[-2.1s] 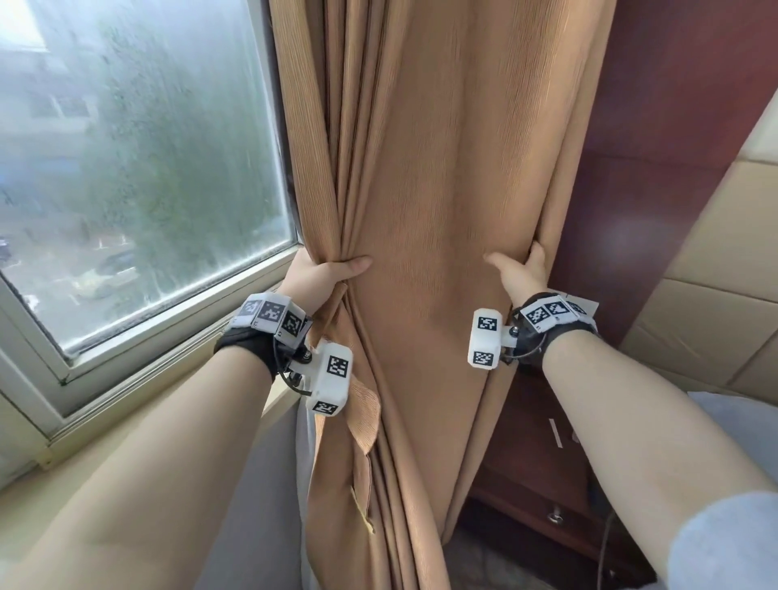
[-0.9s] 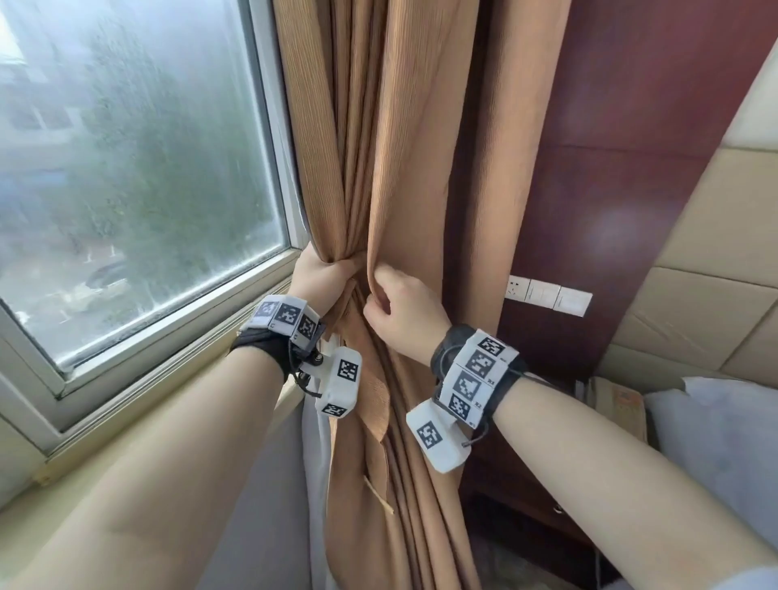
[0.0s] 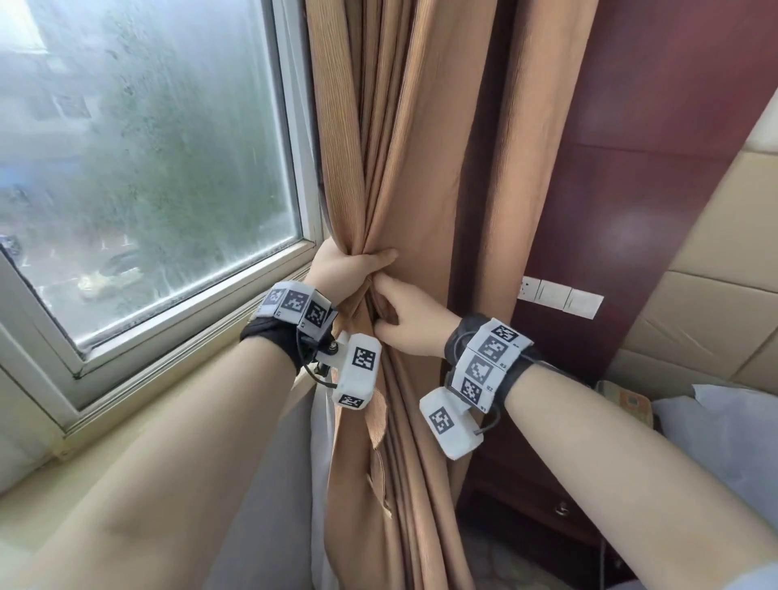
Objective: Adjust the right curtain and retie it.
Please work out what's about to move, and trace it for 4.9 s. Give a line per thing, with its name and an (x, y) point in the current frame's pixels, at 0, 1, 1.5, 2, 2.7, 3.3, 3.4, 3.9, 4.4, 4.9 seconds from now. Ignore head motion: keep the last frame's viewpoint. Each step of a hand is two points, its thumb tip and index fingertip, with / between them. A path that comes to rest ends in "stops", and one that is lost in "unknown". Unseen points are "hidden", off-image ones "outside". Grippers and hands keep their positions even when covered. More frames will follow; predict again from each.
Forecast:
brown curtain: (407, 231) (399, 233) (408, 231) (418, 237) (414, 237) (405, 248) (401, 251) (408, 241) (411, 229) (410, 234)
brown fabric tieback: (376, 420) (369, 404) (385, 384) (385, 400) (378, 416) (377, 408) (377, 408) (381, 398) (403, 377) (398, 381)
white sheer curtain: (321, 456) (316, 438) (330, 425) (326, 438) (323, 450) (320, 447) (320, 444) (328, 429) (356, 412) (354, 413)
left hand: (398, 249)/(379, 233) (376, 242)/(350, 226) (377, 225)/(350, 211) (378, 243)/(370, 228) (416, 256)/(401, 242) (386, 242)/(367, 231) (384, 240)/(365, 230) (379, 233)/(354, 224) (382, 225)/(352, 220) (378, 224)/(344, 220)
right hand: (379, 323)/(370, 304) (488, 250)/(509, 244) (493, 265)/(498, 277) (392, 289)/(404, 297) (381, 320)/(379, 300) (381, 323)/(385, 311) (386, 325)/(399, 315) (488, 269)/(503, 258) (502, 221)/(534, 205) (509, 211)/(505, 231)

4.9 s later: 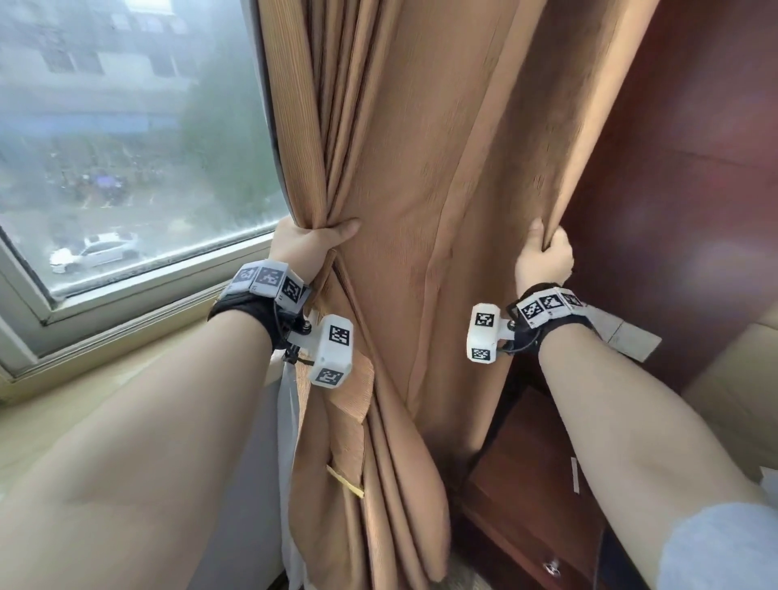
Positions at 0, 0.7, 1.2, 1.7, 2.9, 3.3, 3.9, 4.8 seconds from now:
brown curtain: (407, 231) (393, 235) (388, 226) (381, 226) (415, 222) (421, 218) (423, 223) (407, 245)
brown fabric tieback: (350, 399) (335, 421) (313, 435) (301, 432) (349, 398) (370, 409) (386, 422) (357, 423)
white sheer curtain: (288, 426) (260, 442) (237, 450) (223, 453) (281, 423) (310, 438) (327, 443) (277, 453)
left hand: (357, 213)/(327, 203) (351, 219)/(327, 209) (347, 239)/(336, 226) (353, 217)/(363, 217) (377, 219)/(360, 204) (385, 227)/(363, 211) (393, 229)/(362, 208) (370, 224)/(344, 207)
right hand: (539, 221)/(532, 244) (469, 270)/(486, 317) (334, 274)/(347, 300) (329, 288)/(340, 275) (508, 264)/(529, 257) (517, 242)/(532, 231) (522, 230)/(527, 231) (465, 303)/(489, 332)

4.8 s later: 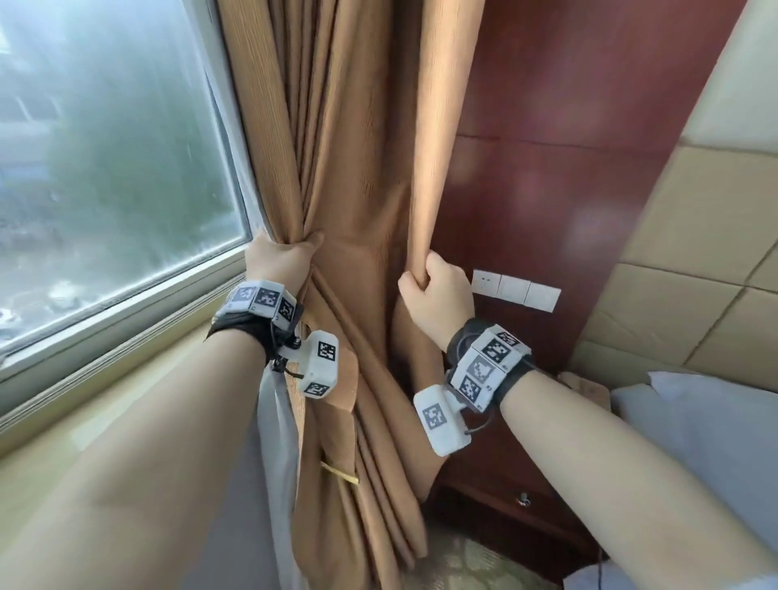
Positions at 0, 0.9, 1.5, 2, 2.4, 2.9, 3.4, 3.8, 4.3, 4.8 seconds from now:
brown curtain: (353, 237) (336, 214) (329, 220) (332, 223) (329, 226) (330, 219) (329, 219) (328, 220) (333, 216) (340, 213)
brown fabric tieback: (340, 395) (327, 411) (339, 399) (332, 392) (305, 408) (333, 345) (358, 286) (363, 282) (354, 279) (352, 287)
white sheer curtain: (276, 438) (263, 448) (274, 449) (271, 451) (264, 453) (262, 442) (259, 436) (263, 424) (272, 423) (292, 429)
left hand: (318, 226)/(291, 217) (321, 222)/(304, 220) (334, 241)/(315, 236) (341, 238)/(310, 245) (338, 241)/(311, 247) (337, 243)/(317, 244) (328, 239)/(289, 238) (325, 240)/(277, 236) (318, 242)/(279, 233) (339, 245)/(313, 229)
right hand: (407, 274)/(430, 289) (321, 297)/(319, 295) (338, 298)/(329, 290) (313, 298)/(302, 301) (292, 293)/(286, 309) (318, 272)/(331, 280) (382, 283)/(392, 291) (419, 261)/(420, 264) (414, 248)/(412, 251) (397, 228)/(398, 230)

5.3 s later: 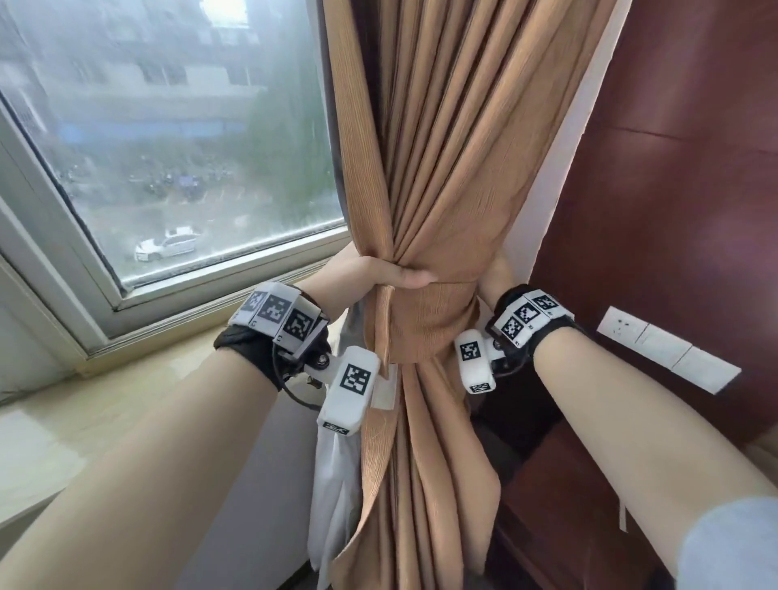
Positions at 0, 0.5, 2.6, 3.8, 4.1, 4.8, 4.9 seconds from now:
brown curtain: (432, 243) (429, 242) (430, 225) (429, 225) (429, 229) (432, 231) (430, 236)
brown fabric tieback: (429, 319) (428, 311) (429, 297) (459, 292) (451, 296) (455, 283) (453, 283)
white sheer curtain: (334, 474) (344, 471) (339, 418) (251, 477) (237, 481) stops
left hand: (428, 281)/(406, 245) (418, 267)/(390, 238) (417, 264)/(413, 230) (422, 262)/(385, 270) (431, 278)/(395, 283) (337, 274)/(325, 269) (343, 286)/(325, 274)
right hand: (474, 255)/(473, 243) (478, 269)/(466, 234) (480, 246)/(458, 245) (333, 324)/(407, 286) (327, 309)/(414, 287) (387, 303)/(410, 292) (388, 304)/(409, 293)

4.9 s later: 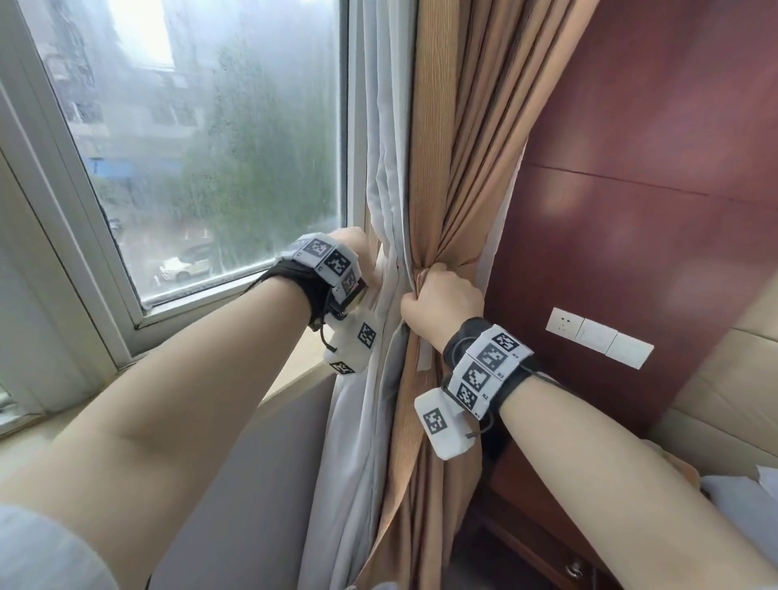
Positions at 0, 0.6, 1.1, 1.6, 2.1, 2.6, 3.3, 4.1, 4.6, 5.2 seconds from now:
brown curtain: (446, 237) (439, 239) (444, 244) (455, 242) (442, 236) (438, 229) (436, 207) (437, 185) (440, 187) (450, 185)
brown fabric tieback: (464, 273) (457, 271) (354, 258) (462, 271) (405, 285) (400, 294) (391, 292) (383, 265) (388, 253) (406, 251)
white sheer curtain: (362, 401) (368, 345) (374, 320) (364, 345) (364, 362) (362, 355) (362, 338) (360, 332) (335, 435) (344, 444)
left hand: (373, 283)/(356, 275) (355, 243)/(352, 254) (377, 271)/(349, 264) (385, 265)/(394, 234) (381, 275)/(398, 275) (376, 274)/(391, 273) (373, 285)/(392, 273) (378, 249)/(372, 272) (388, 254)/(380, 260) (402, 266)/(396, 255)
right hand: (417, 291)/(430, 284) (413, 290)/(426, 278) (418, 287)/(430, 279) (415, 289)/(436, 275) (404, 299)/(401, 265) (402, 278)/(397, 280) (395, 257)/(392, 275) (386, 241)/(387, 248) (391, 230)/(389, 238) (383, 243)/(399, 242)

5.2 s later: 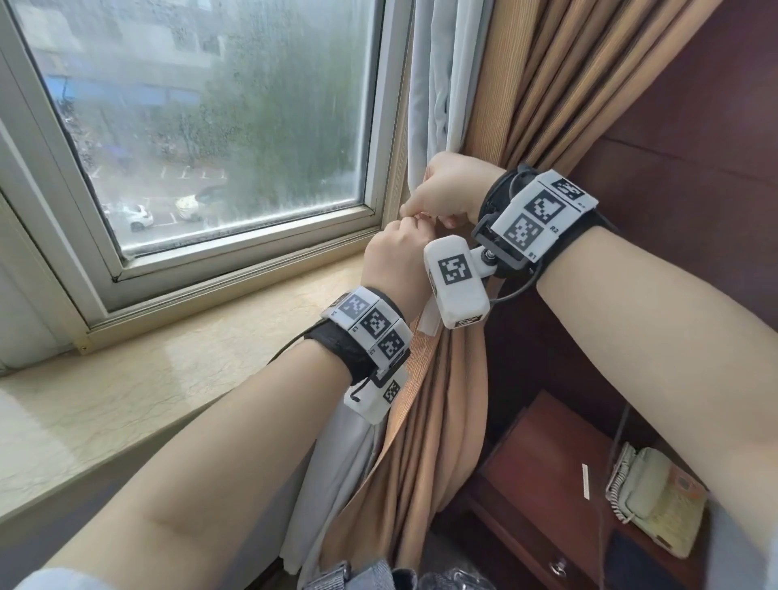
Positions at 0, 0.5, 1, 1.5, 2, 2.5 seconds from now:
brown curtain: (504, 146) (513, 150) (512, 161) (506, 173) (514, 182) (531, 181)
brown fabric tieback: (435, 226) (417, 244) (417, 248) (417, 250) (431, 259) (446, 255)
white sheer curtain: (334, 462) (353, 454) stops
left hand: (428, 244)/(422, 229) (392, 249)/(404, 284) (403, 253)/(405, 262) (418, 271)/(426, 274) (429, 279)/(419, 279) (458, 282)/(432, 274)
right hand: (408, 212)/(428, 214) (427, 214)/(440, 220) (431, 213)/(433, 223) (428, 212)/(437, 225) (423, 227)/(438, 231) (447, 253)/(444, 226)

